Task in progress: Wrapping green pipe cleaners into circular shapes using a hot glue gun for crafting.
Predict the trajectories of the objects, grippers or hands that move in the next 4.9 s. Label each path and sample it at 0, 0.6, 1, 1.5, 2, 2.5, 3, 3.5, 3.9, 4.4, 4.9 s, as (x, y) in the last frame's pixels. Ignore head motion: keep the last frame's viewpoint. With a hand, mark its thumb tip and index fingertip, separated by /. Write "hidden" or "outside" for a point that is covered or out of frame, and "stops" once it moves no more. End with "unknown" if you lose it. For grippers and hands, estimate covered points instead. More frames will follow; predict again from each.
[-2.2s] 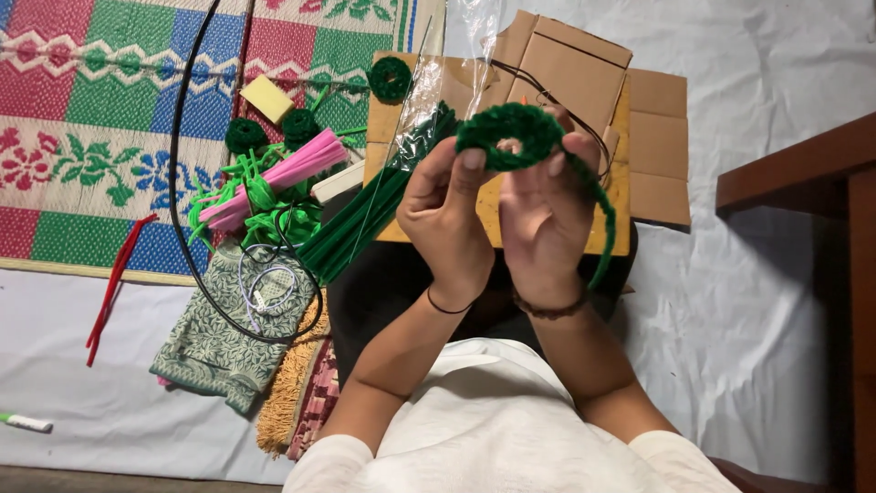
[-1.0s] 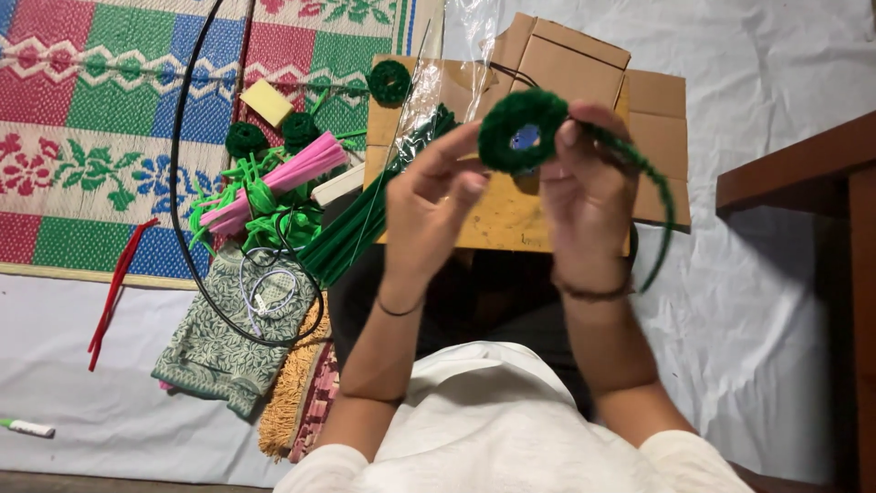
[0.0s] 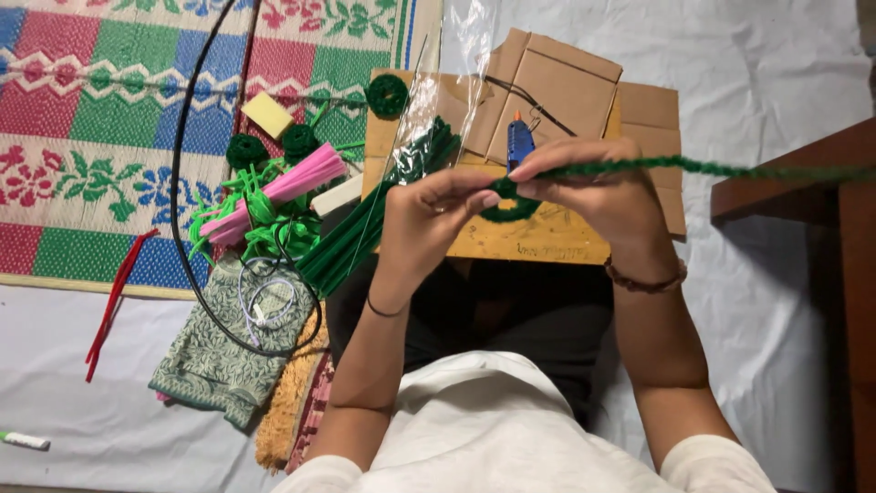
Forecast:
green pipe cleaner coil with long twisted tail: (511, 197) (512, 211) (513, 213) (508, 209) (503, 181) (494, 180) (501, 183) (497, 195) (502, 187) (500, 187) (492, 182)
left hand: (498, 198)/(493, 177) (498, 213)/(500, 173) (512, 236)/(507, 164) (508, 212)/(502, 162) (495, 196)/(483, 140) (485, 191)/(474, 147) (497, 191)/(491, 155) (494, 193)/(493, 168) (498, 191)/(493, 171) (494, 192)/(491, 168) (483, 184)/(478, 157)
right hand: (520, 190)/(522, 179) (519, 199)/(516, 190) (525, 205)/(513, 199) (517, 200)/(506, 189) (617, 97)/(611, 83) (595, 107)/(590, 92) (488, 196)/(503, 168) (493, 174)/(504, 169) (487, 182)/(507, 165) (562, 154)/(553, 169) (549, 193)/(568, 130)

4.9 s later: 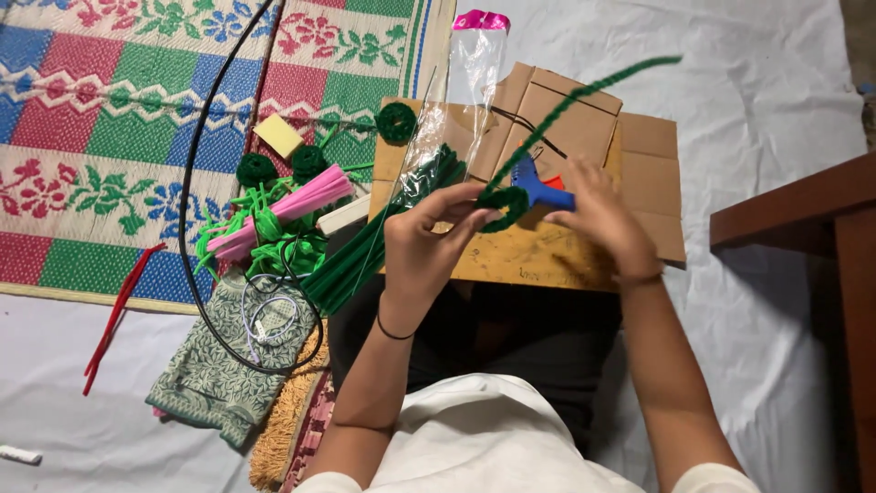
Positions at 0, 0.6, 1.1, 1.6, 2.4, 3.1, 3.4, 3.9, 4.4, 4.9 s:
green pipe cleaner coil with long twisted tail: (501, 208) (496, 207) (491, 205) (479, 192) (466, 171) (469, 171) (469, 171) (469, 173) (475, 179) (480, 187)
blue hot glue gun: (538, 189) (538, 195) (652, 171) (596, 153) (560, 154) (567, 151) (566, 152) (572, 150) (555, 160) (540, 166)
left hand: (491, 210)/(488, 185) (489, 212)/(483, 187) (484, 209)/(478, 185) (468, 199)/(466, 176) (465, 180)/(456, 163) (466, 181)/(457, 161) (465, 182)/(455, 161) (467, 181)/(452, 153) (464, 186)/(454, 157) (470, 193)/(455, 160)
right hand: (551, 220)/(570, 161) (547, 221)/(550, 181) (647, 209)/(600, 186) (642, 187)/(572, 185) (573, 196)/(572, 197) (583, 193)/(576, 189) (580, 197)/(575, 190) (585, 196)/(577, 191) (555, 195)/(573, 166) (541, 199)/(563, 164)

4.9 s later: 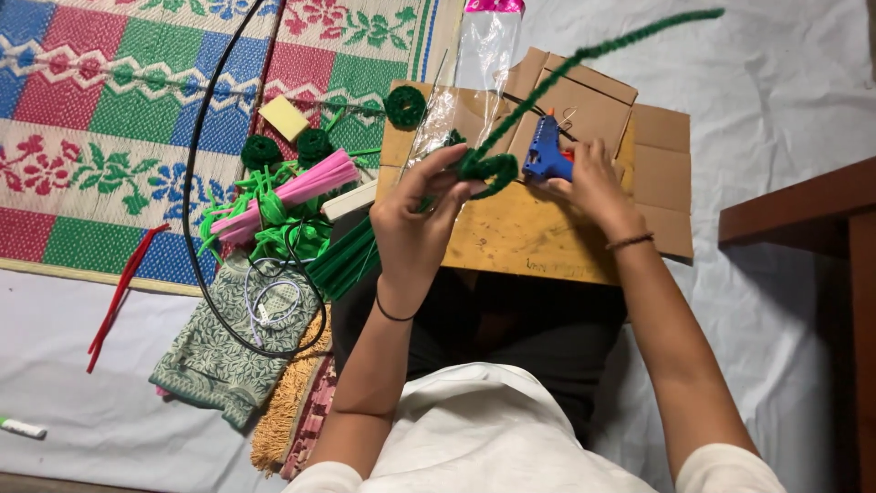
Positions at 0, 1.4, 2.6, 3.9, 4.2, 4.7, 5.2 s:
green pipe cleaner coil with long twisted tail: (487, 174) (481, 169) (464, 169) (476, 172) (490, 161) (480, 180) (487, 179)
left hand: (476, 180)/(463, 145) (469, 190)/(448, 154) (448, 184)/(423, 172) (458, 184)/(434, 183) (496, 196)/(459, 168) (475, 170)/(481, 129) (483, 178)/(481, 142)
right hand: (546, 188)/(571, 152) (592, 78)/(572, 83) (557, 138)/(541, 134) (522, 179)/(530, 163) (531, 155)/(538, 140) (507, 163)/(513, 142) (515, 161)/(515, 144)

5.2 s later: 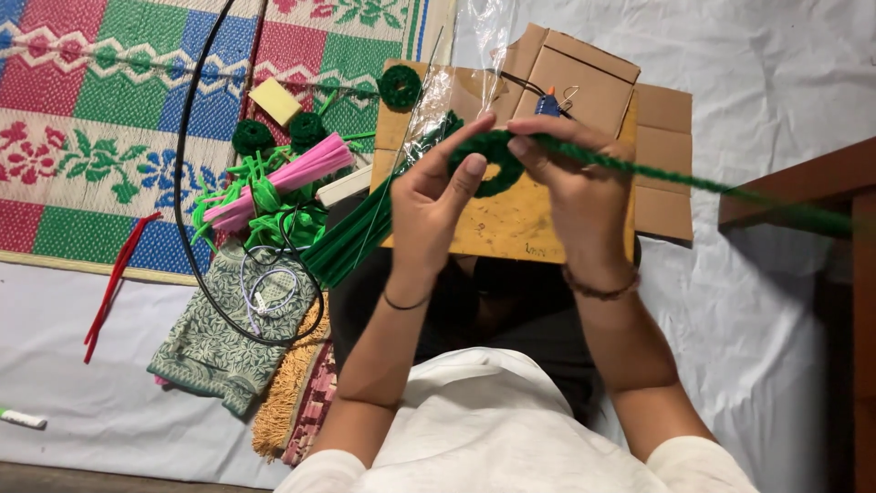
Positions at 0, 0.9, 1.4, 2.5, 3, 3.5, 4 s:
green pipe cleaner coil with long twisted tail: (487, 162) (508, 162) (507, 167) (486, 154) (466, 138) (471, 133) (470, 131)
blue hot glue gun: (549, 107) (549, 107) (549, 107) (546, 147) (591, 129) (570, 106) (562, 108)
left hand: (483, 161)/(480, 121) (488, 174)/(482, 152) (490, 176)/(481, 151) (481, 158)/(465, 138) (456, 140)/(442, 125) (462, 147)/(454, 119) (462, 146)/(454, 120)
right hand: (517, 141)/(518, 123) (542, 118)/(527, 114) (605, 86)/(584, 80) (554, 169)/(563, 139) (603, 149)/(573, 159) (612, 129)/(567, 116) (596, 135)/(564, 121)

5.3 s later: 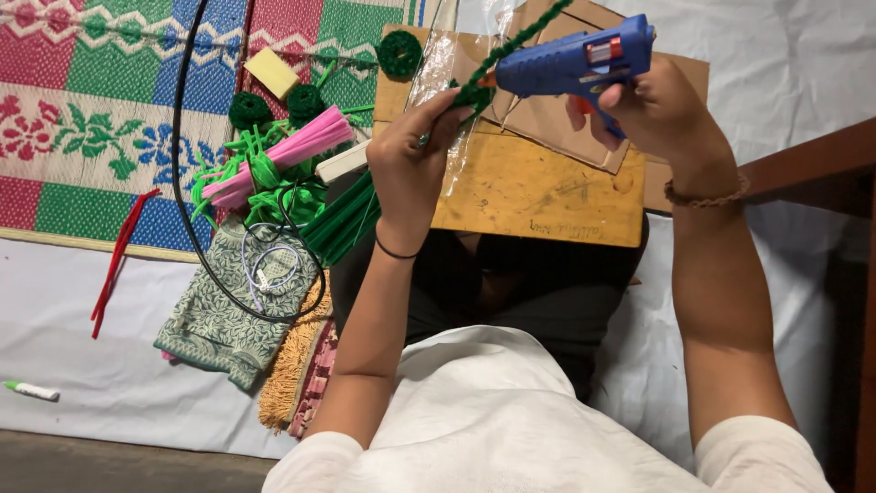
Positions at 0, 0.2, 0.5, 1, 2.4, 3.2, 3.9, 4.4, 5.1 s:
green pipe cleaner coil with long twisted tail: (474, 99) (473, 98) (475, 97) (473, 95) (473, 107) (489, 125) (501, 126) stops
blue hot glue gun: (576, 67) (576, 68) (582, 66) (579, 63) (546, 114) (541, 129) stops
left hand: (461, 119)/(454, 90) (461, 117)/(454, 89) (461, 118)/(454, 89) (464, 116)/(455, 88) (463, 123)/(452, 92) (472, 142)/(466, 114) (483, 143)/(477, 116) (490, 135)/(485, 110) (491, 144)/(482, 119)
right hand: (611, 97)/(583, 93) (609, 98)/(587, 98) (617, 96)/(592, 92) (613, 96)/(584, 89) (557, 145)/(575, 109) (570, 89)/(559, 49) (524, 98)/(525, 81) (509, 95)/(510, 81) (519, 80)/(515, 75)

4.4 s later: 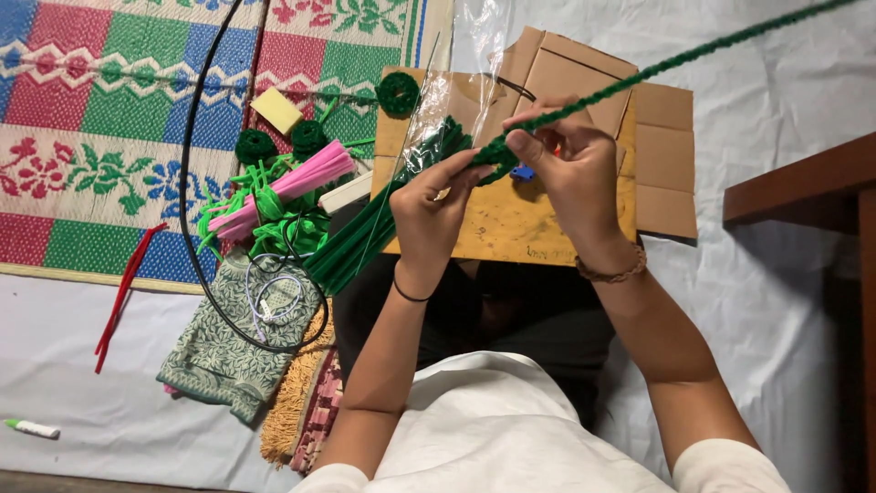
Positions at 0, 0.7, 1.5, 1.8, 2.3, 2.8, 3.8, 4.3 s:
green pipe cleaner coil with long twisted tail: (495, 157) (498, 163) (499, 165) (498, 166) (497, 162) (498, 160) (512, 166) (515, 160)
left hand: (484, 169)/(479, 147) (485, 178)/(476, 155) (480, 174)/(472, 153) (477, 174)/(469, 152) (480, 172)/(469, 152) (474, 171)/(458, 155) (493, 182)/(474, 168) (505, 194)/(494, 178)
right hand: (501, 135)/(501, 122) (509, 122)/(505, 117) (521, 123)/(514, 120) (526, 126)/(522, 118) (530, 134)/(531, 124) (539, 134)/(537, 124) (563, 155)/(566, 138) (551, 137)/(565, 109)

